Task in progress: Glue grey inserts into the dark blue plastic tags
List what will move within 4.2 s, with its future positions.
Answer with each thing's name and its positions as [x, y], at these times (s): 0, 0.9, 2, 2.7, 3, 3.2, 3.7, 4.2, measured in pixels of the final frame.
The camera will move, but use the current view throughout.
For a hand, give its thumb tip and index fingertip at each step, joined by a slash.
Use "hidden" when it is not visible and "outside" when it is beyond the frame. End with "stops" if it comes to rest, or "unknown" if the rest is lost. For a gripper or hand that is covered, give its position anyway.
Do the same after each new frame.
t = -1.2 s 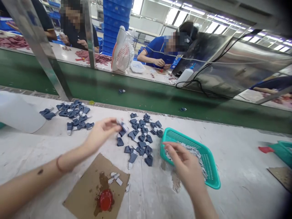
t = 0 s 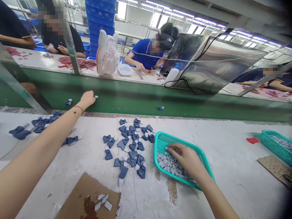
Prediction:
dark blue plastic tag: [95, 97] outside outside outside outside [77, 218] [84, 108] [79, 106]
dark blue plastic tag: [161, 108] [161, 108] [161, 108] [161, 108] [161, 108] [161, 108] [161, 108] [105, 103]
small grey insert: [167, 148] outside outside outside outside [86, 214] hidden hidden
left hand: [99, 95]/[98, 93] [51, 209]/[58, 192] outside outside outside/[70, 215] [81, 208]/[81, 198] [86, 106]/[85, 105] [106, 103]/[105, 100]
right hand: [168, 146]/[166, 146] outside outside outside outside outside/[80, 202] [167, 153]/[164, 151] [169, 151]/[166, 150]

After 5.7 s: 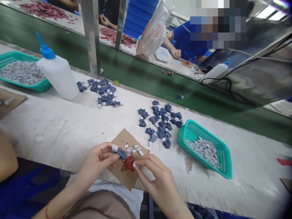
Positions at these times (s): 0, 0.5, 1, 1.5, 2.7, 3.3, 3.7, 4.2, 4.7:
dark blue plastic tag: [120, 152] [125, 159] [125, 162] [131, 164] [126, 79] [110, 74] stops
dark blue plastic tag: [180, 97] [180, 97] [180, 97] [180, 97] [180, 97] [165, 80] [178, 80] [160, 143] [128, 161]
small grey insert: hidden hidden hidden hidden hidden hidden [197, 137] [182, 151] [146, 167]
left hand: [122, 153]/[122, 149] [125, 162]/[126, 156] [127, 165]/[128, 158] [133, 166]/[132, 159] [134, 78]/[132, 78] [149, 85]/[149, 81] [155, 86]/[156, 85] [187, 150]/[175, 153] [146, 167]/[143, 170]
right hand: [139, 166]/[135, 167] [138, 163]/[136, 163] [133, 164]/[129, 165] [136, 153]/[128, 148] [197, 141]/[191, 140] [194, 137]/[191, 140] [197, 136]/[197, 139] [183, 154]/[185, 159] [151, 170]/[143, 163]

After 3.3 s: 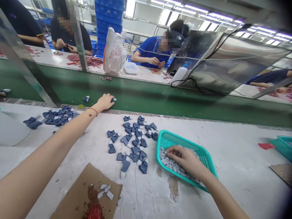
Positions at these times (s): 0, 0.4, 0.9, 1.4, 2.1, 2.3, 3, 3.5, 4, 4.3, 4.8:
dark blue plastic tag: [113, 100] [110, 104] [108, 184] outside outside outside outside outside outside [77, 126] [89, 101]
small grey insert: hidden [167, 150] [128, 194] outside outside outside outside outside outside hidden hidden
left hand: [115, 101]/[114, 97] [114, 104]/[116, 103] [128, 196]/[124, 197] outside outside/[66, 207] outside/[64, 217] outside outside [73, 214]/[79, 201] [87, 123]/[88, 119] [94, 96]/[92, 95]
right hand: [165, 150]/[165, 153] [166, 149]/[169, 151] [131, 198]/[128, 210] outside outside outside outside outside/[63, 218] [94, 203]/[89, 192] [165, 151]/[163, 149] [162, 147]/[161, 147]

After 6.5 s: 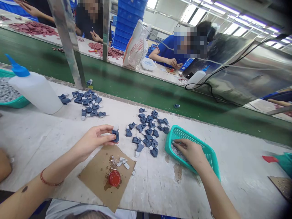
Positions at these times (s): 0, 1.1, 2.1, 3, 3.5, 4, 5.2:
dark blue plastic tag: [115, 134] [101, 174] [106, 177] [113, 93] [119, 85] [100, 85] [100, 85]
dark blue plastic tag: [177, 106] [177, 106] [177, 106] [177, 106] [177, 106] [139, 93] [121, 160]
small grey insert: [173, 143] [111, 177] [103, 182] hidden hidden hidden hidden
left hand: [118, 135]/[115, 130] [94, 179]/[93, 172] [102, 181]/[98, 175] [117, 92]/[116, 91] [125, 88]/[123, 85] [139, 94]/[137, 91] [140, 167]/[135, 168]
right hand: [174, 143]/[173, 142] [115, 176]/[112, 182] [103, 169]/[99, 163] [183, 146]/[179, 145] [183, 146]/[179, 148] [179, 146]/[175, 146] [138, 169]/[135, 167]

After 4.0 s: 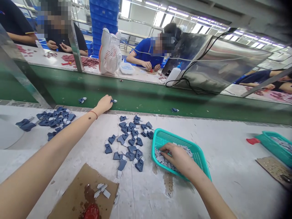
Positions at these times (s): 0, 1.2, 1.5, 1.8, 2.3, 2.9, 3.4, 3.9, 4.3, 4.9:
dark blue plastic tag: [113, 101] outside outside outside outside outside outside outside outside outside
small grey insert: hidden [102, 208] [84, 216] outside outside outside outside outside [78, 218] outside
left hand: [115, 101]/[114, 99] [101, 205]/[102, 203] [80, 210]/[87, 214] outside outside outside [54, 218]/[70, 194] outside/[61, 198] outside/[67, 214] outside/[65, 218]
right hand: [162, 151]/[159, 152] [98, 210]/[90, 211] [86, 218]/outside outside outside outside outside outside outside outside

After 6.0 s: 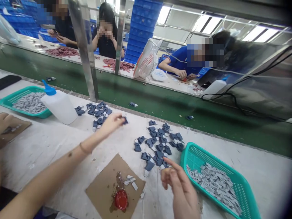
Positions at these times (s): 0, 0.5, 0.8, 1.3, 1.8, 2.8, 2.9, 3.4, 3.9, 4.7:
dark blue plastic tag: [124, 120] [122, 97] [120, 97] [114, 97] stops
dark blue plastic tag: [133, 104] [133, 104] [131, 103] [139, 103] [143, 139] hidden hidden hidden [150, 130] [109, 174]
dark blue plastic tag: [190, 117] [190, 117] [190, 117] [190, 117] [190, 117] [161, 109] [160, 108] [154, 121] [152, 126] [152, 126]
left hand: [126, 119]/[128, 118] [120, 98]/[118, 95] [125, 104]/[126, 101] [131, 104]/[131, 102] [136, 133]/[133, 130] [161, 111]/[158, 108] [160, 111]/[158, 108] [157, 125]/[155, 124] [147, 128]/[146, 128] [111, 163]/[118, 160]
right hand: [172, 170]/[164, 161] [200, 167]/[193, 164] [191, 166]/[186, 165] [192, 166]/[187, 164] [187, 165]/[185, 166] [194, 164]/[189, 163] [194, 164]/[189, 163] [193, 164]/[192, 167] [190, 163]/[187, 161] [190, 162]/[187, 161]

